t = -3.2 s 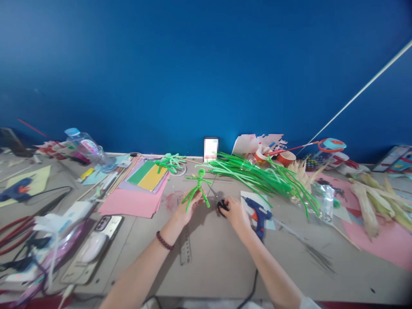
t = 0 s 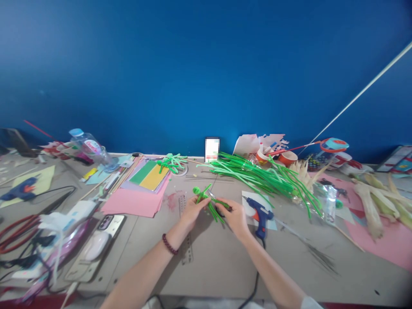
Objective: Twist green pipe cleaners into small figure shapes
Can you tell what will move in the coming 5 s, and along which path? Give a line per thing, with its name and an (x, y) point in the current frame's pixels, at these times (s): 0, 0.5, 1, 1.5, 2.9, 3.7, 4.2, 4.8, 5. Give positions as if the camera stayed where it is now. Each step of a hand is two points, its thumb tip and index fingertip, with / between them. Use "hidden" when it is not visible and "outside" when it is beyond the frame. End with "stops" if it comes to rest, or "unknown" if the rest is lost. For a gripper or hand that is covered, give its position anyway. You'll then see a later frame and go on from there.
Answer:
green pipe cleaner stick figure: (207, 200) (204, 197) (203, 194) (210, 193) (219, 202) (223, 201) (225, 198) (231, 196) (231, 196)
right hand: (218, 204)/(215, 200) (219, 202)/(217, 196) (216, 204)/(215, 197) (223, 199)/(222, 198) (219, 201)/(217, 203) (223, 198)/(221, 199) (227, 196)/(224, 196) (233, 192)/(232, 193) (233, 192)/(233, 193)

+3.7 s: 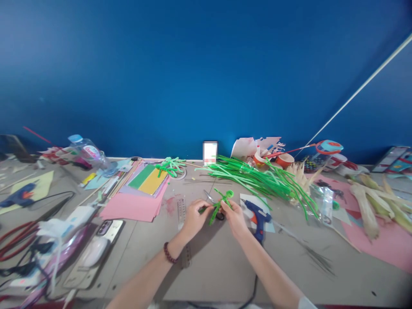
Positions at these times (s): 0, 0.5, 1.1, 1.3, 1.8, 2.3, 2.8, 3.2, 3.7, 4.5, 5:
green pipe cleaner stick figure: (221, 204) (223, 202) (229, 199) (229, 200) (231, 198) (231, 198) (224, 202) (219, 204) (219, 206) (229, 201) (218, 205)
left hand: (212, 207)/(212, 210) (212, 207)/(212, 209) (211, 208)/(213, 210) (212, 209)/(211, 212) (213, 210)/(214, 212) (213, 211)/(214, 215) (206, 202)/(212, 200) (216, 210)/(215, 208) (216, 209)/(215, 217) (217, 213)/(219, 222) (213, 209)/(215, 205)
right hand: (221, 201)/(219, 203) (225, 199)/(223, 199) (230, 196)/(230, 196) (231, 196)/(231, 196) (233, 195)/(234, 195) (233, 195)/(233, 195) (226, 198)/(223, 198) (218, 203)/(217, 207) (220, 203)/(218, 205) (231, 197)/(230, 197) (220, 203)/(218, 205)

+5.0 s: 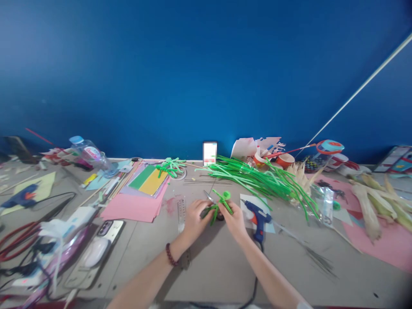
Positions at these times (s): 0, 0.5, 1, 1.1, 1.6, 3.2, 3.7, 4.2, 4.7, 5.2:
green pipe cleaner stick figure: (218, 205) (219, 207) (220, 206) (220, 206) (222, 205) (222, 205) (228, 202) (231, 198) (227, 202) (217, 208)
left hand: (213, 210)/(214, 206) (216, 210)/(216, 214) (216, 213)/(212, 219) (216, 214)/(211, 219) (216, 214)/(211, 219) (217, 213)/(218, 224) (218, 216)/(219, 229) (220, 217)/(216, 229) (215, 225)/(212, 233) (218, 213)/(217, 216)
right hand: (219, 204)/(218, 206) (220, 204)/(217, 206) (221, 204)/(219, 205) (221, 204)/(220, 205) (225, 202)/(222, 202) (223, 201)/(221, 203) (230, 197)/(228, 198) (233, 194)/(230, 196) (230, 196)/(226, 200) (219, 204)/(215, 204)

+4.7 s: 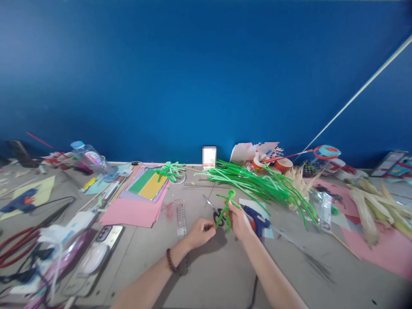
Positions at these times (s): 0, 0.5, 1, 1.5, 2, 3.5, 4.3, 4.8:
green pipe cleaner stick figure: (227, 207) (217, 213) (209, 204) (210, 207) (206, 203) (201, 200) stops
long green pipe cleaner: hidden hidden hidden hidden hidden (257, 213) (242, 212) (240, 217)
left hand: (215, 231)/(211, 239) (218, 219)/(216, 221) (209, 208)/(209, 209) (209, 210)/(208, 214) (207, 209)/(208, 203) (190, 197)/(200, 195) (201, 204)/(199, 197) (202, 204)/(198, 197)
right hand: (229, 201)/(225, 205) (218, 209)/(214, 210) (231, 203)/(233, 195) (223, 175)/(220, 174) (220, 165)/(219, 163) (222, 197)/(213, 195) (210, 198)/(206, 197) (206, 200)/(204, 200)

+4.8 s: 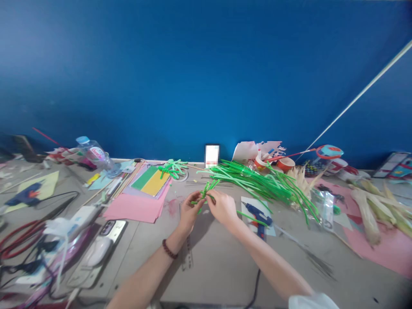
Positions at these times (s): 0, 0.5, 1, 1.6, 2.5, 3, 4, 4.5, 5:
long green pipe cleaner: (242, 214) (239, 210) (232, 221) (230, 236) (231, 234) (234, 231) (229, 234) (208, 253) (207, 253)
right hand: (209, 197)/(206, 197) (207, 201)/(204, 199) (205, 202)/(197, 197) (202, 195)/(204, 192) (200, 197)/(199, 197) (205, 197)/(203, 198) (206, 198)/(203, 197) (203, 202)/(203, 200) (204, 203)/(203, 200)

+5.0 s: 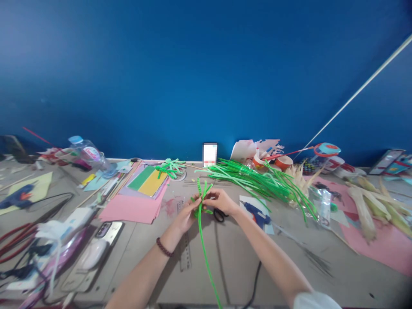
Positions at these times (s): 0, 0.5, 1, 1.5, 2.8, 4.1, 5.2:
long green pipe cleaner: (205, 253) (217, 249) (234, 228) (229, 233) (201, 254) (205, 250) (180, 254)
left hand: (202, 200)/(204, 198) (205, 204)/(206, 198) (207, 204)/(203, 201) (202, 202)/(200, 198) (201, 200)/(200, 200) (203, 201)/(201, 202) (203, 209)/(203, 205)

